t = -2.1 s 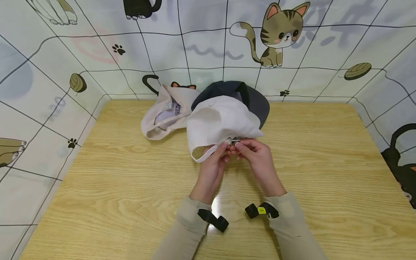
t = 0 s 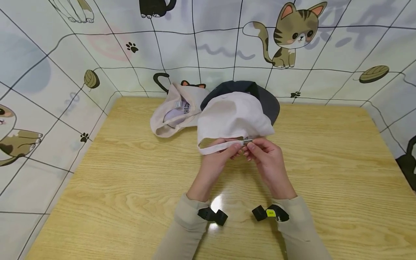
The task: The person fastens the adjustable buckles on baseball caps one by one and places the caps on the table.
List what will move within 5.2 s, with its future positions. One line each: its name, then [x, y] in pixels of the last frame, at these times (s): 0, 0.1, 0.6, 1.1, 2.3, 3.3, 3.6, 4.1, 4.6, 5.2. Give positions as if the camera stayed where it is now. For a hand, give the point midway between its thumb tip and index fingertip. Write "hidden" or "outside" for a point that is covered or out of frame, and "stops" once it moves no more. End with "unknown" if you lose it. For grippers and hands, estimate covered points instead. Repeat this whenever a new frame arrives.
left hand: [243, 144] [242, 144] [243, 143] [243, 143] [243, 144] [245, 148] [241, 146] [242, 146] [242, 153] [238, 148]
right hand: [252, 145] [251, 146] [248, 144] [250, 142] [248, 141] [245, 146] [243, 148] [245, 149] [241, 154] [240, 154]

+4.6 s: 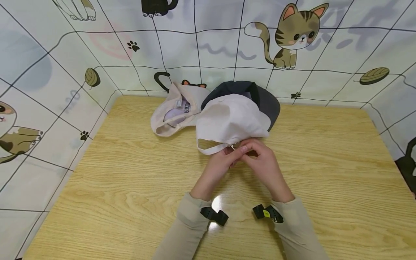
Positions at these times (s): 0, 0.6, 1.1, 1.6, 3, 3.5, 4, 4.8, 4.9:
left hand: [243, 153] [239, 148] [230, 139] [235, 141] [238, 146] [250, 152] [248, 149] [244, 146] [243, 145]
right hand: [242, 154] [240, 154] [238, 159] [241, 163] [241, 159] [250, 145] [248, 146] [253, 146] [257, 144]

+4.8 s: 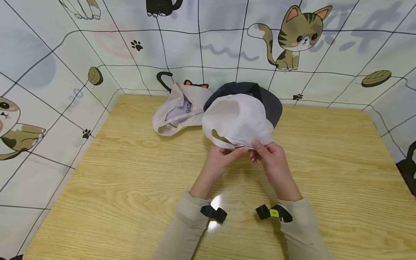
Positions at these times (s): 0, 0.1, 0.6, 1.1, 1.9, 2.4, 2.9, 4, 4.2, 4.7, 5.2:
white baseball cap: [237, 121] [238, 121] [239, 120] [238, 129] [239, 133] [252, 131] [254, 132] [249, 137] [247, 136] [247, 137] [244, 136]
left hand: [246, 146] [246, 145] [223, 134] [211, 139] [219, 135] [220, 130] [226, 132] [222, 134] stops
right hand: [256, 146] [259, 144] [263, 137] [269, 134] [273, 139] [287, 132] [287, 130] unknown

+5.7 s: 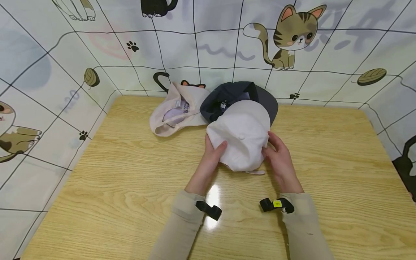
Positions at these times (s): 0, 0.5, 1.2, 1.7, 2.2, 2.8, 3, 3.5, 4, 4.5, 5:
white baseball cap: [240, 136] [242, 134] [246, 137] stops
pale pink baseball cap: [177, 109] [177, 109] [177, 109] [177, 109] [177, 109] [177, 109] [177, 109] [180, 111] [178, 125] [171, 130] [175, 119]
left hand: [220, 135] [229, 142] [233, 147] [234, 148] [229, 147] [214, 139] [193, 132] [182, 135] [180, 153] [183, 145] [183, 135]
right hand: [268, 139] [271, 138] [279, 136] [278, 135] [280, 134] [288, 134] [291, 133] [303, 133] [304, 133] [301, 133] [300, 131]

